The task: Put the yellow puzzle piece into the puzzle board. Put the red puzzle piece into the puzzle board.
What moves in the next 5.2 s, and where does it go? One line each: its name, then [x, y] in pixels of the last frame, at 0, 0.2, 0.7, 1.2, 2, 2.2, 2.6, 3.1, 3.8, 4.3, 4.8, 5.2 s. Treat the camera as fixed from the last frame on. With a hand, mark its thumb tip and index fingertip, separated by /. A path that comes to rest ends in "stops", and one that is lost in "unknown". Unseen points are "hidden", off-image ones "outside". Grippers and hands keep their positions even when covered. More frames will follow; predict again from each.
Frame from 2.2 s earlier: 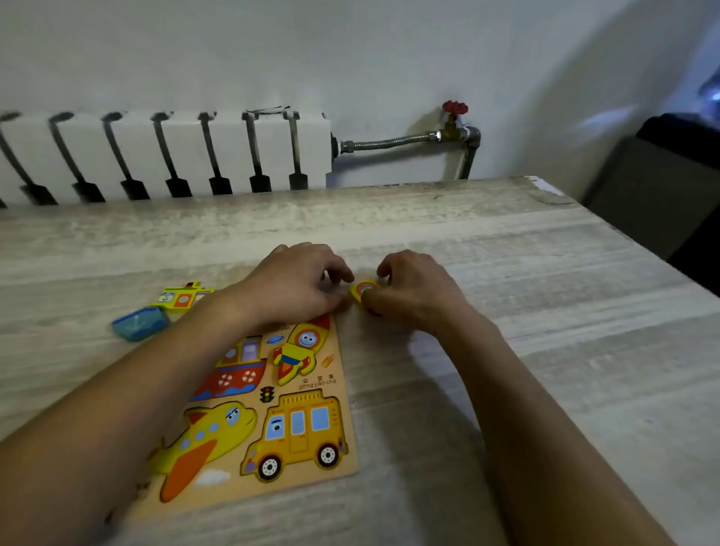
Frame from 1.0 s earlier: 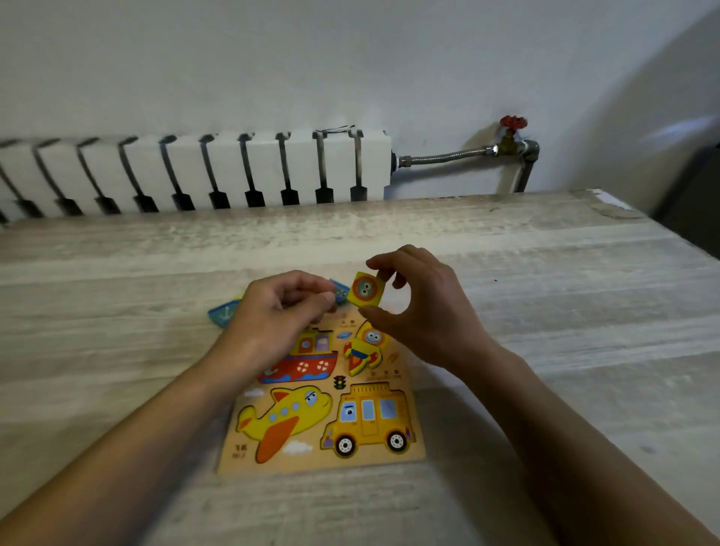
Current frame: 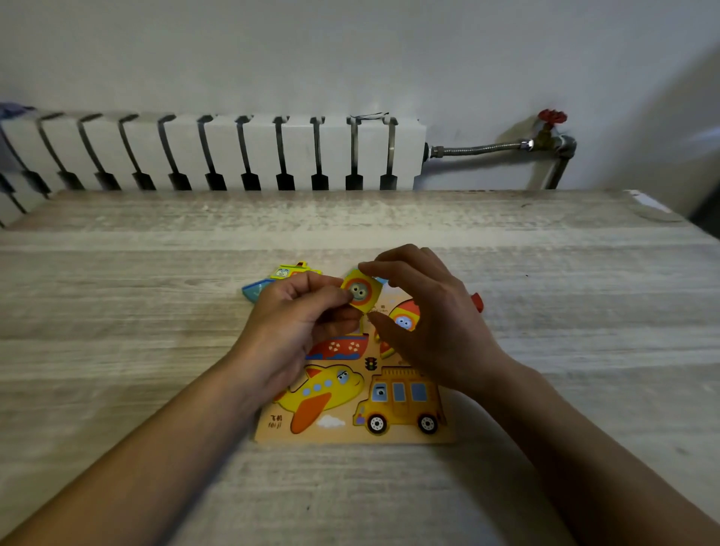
yellow rocket porthole puzzle piece: [360, 290] [360, 288] [376, 278] [406, 300] [403, 313] [402, 317] stops
red rocket tip puzzle piece: [477, 303] [477, 303] hidden hidden hidden hidden hidden hidden hidden [456, 295] [406, 296] [379, 307]
left hand: [349, 292]/[348, 287] [350, 292]/[348, 292] [347, 291]/[356, 277] [371, 335]/[375, 302] [375, 342]/[371, 306] [375, 342]/[371, 306] [374, 343]/[370, 307] [374, 344]/[371, 308] [377, 345]/[372, 311] [375, 343]/[372, 308] [370, 318]/[371, 304] [374, 306]/[373, 295]
right hand: [369, 313]/[362, 264] [370, 311]/[367, 263] [388, 301]/[386, 267] [411, 310]/[410, 293] [412, 319]/[401, 307] [412, 320]/[400, 313] [417, 320]/[401, 315] [420, 308]/[408, 286] [456, 306]/[465, 294] [447, 296]/[449, 284] [400, 302]/[393, 282] [376, 320]/[372, 288]

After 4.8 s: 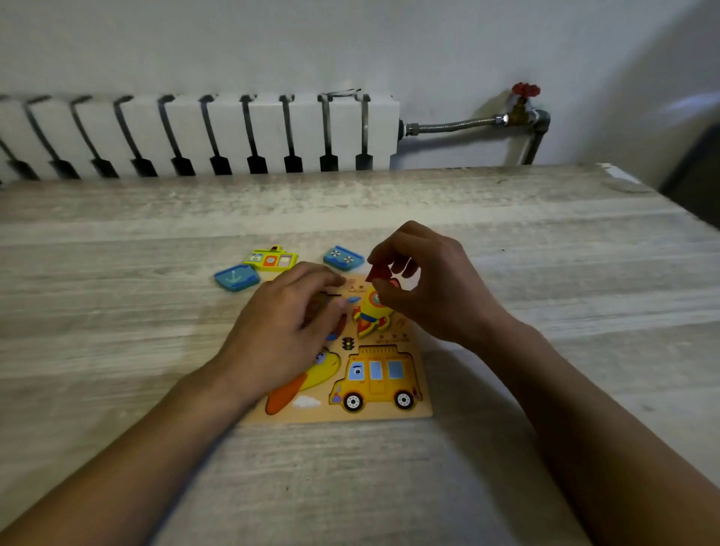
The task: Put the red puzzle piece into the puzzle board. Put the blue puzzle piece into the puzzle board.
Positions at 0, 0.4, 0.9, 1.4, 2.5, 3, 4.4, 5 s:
red rocket tip puzzle piece: [379, 272] [354, 283] [343, 284] [345, 285] [396, 274] [392, 282] hidden hidden
left hand: [346, 298]/[348, 284] [348, 284]/[348, 274] [344, 282]/[339, 272] [338, 276]/[335, 282] [361, 335]/[348, 297] [361, 336]/[347, 297] [312, 282]/[308, 285] [293, 291]/[292, 284]
right hand: [376, 280]/[369, 260] [352, 298]/[346, 266] [349, 300]/[347, 251] [348, 296]/[346, 249] [397, 276]/[396, 264] [400, 278]/[387, 272] [352, 267]/[355, 258] [338, 264]/[340, 258]

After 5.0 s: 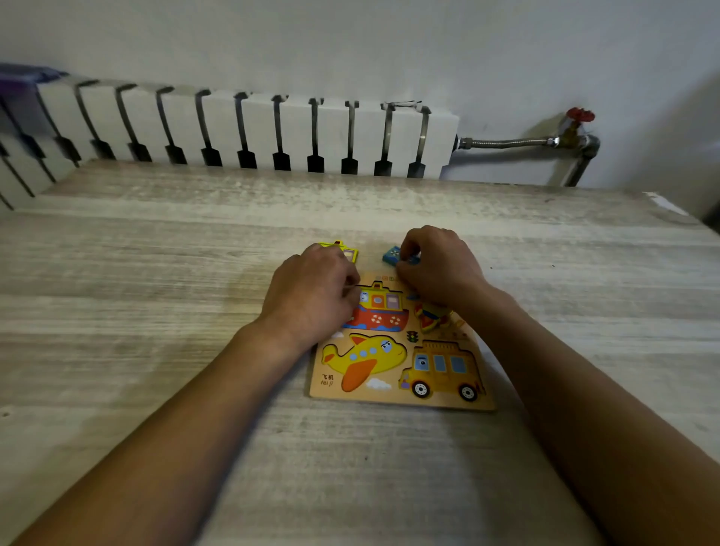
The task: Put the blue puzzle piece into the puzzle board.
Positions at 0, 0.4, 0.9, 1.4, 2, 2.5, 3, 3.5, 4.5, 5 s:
blue puzzle piece with life rings: [397, 257] [398, 256] [388, 296] [385, 317] stops
blue puzzle piece with anchor: hidden hidden hidden hidden hidden [304, 265] [302, 265] [340, 290] [357, 314] [354, 315]
left hand: [362, 283]/[359, 277] [359, 283]/[360, 279] [350, 284]/[358, 280] [349, 285]/[358, 281] [343, 277]/[349, 276] [316, 273]/[303, 251] [310, 273]/[303, 246] [342, 304]/[346, 261] [357, 327]/[358, 314] [353, 277]/[348, 278]
right hand: [399, 263]/[401, 257] [400, 261]/[399, 249] [390, 305]/[384, 286] [389, 328]/[383, 313] [394, 328]/[387, 317] stops

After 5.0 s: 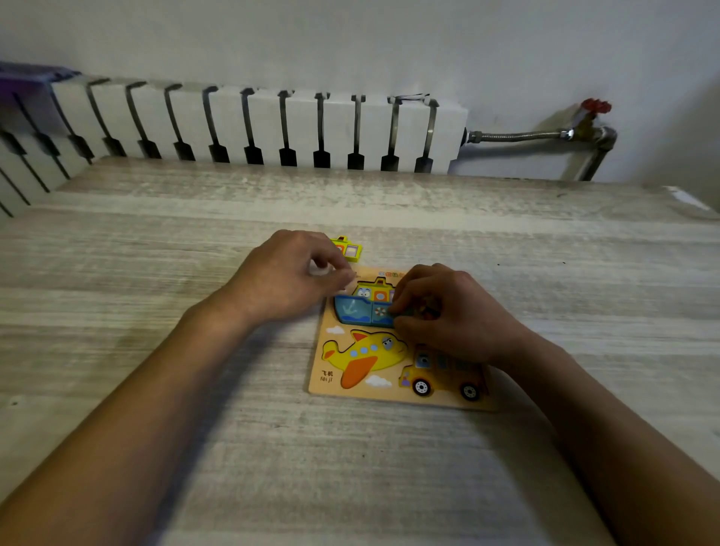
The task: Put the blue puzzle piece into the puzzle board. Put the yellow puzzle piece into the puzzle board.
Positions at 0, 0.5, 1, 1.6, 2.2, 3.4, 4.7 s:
yellow ship cabin puzzle piece: [342, 249] [342, 249] [343, 251] [366, 259] [386, 277] [383, 293] [364, 280]
wooden vehicle puzzle board: [397, 333] [397, 333] [397, 333] [397, 333] [397, 333] [397, 333] [382, 316]
left hand: [354, 272]/[350, 273] [326, 258]/[328, 217] [322, 256]/[335, 230] [339, 263]/[335, 257] [361, 276]/[350, 273] [359, 297]/[371, 297] [368, 313]/[354, 287]
right hand: [395, 321]/[390, 313] [395, 316]/[390, 314] [394, 315]/[390, 314] [397, 315]/[390, 311] [412, 290]/[406, 279] [404, 297]/[397, 292] [413, 309]/[423, 255]

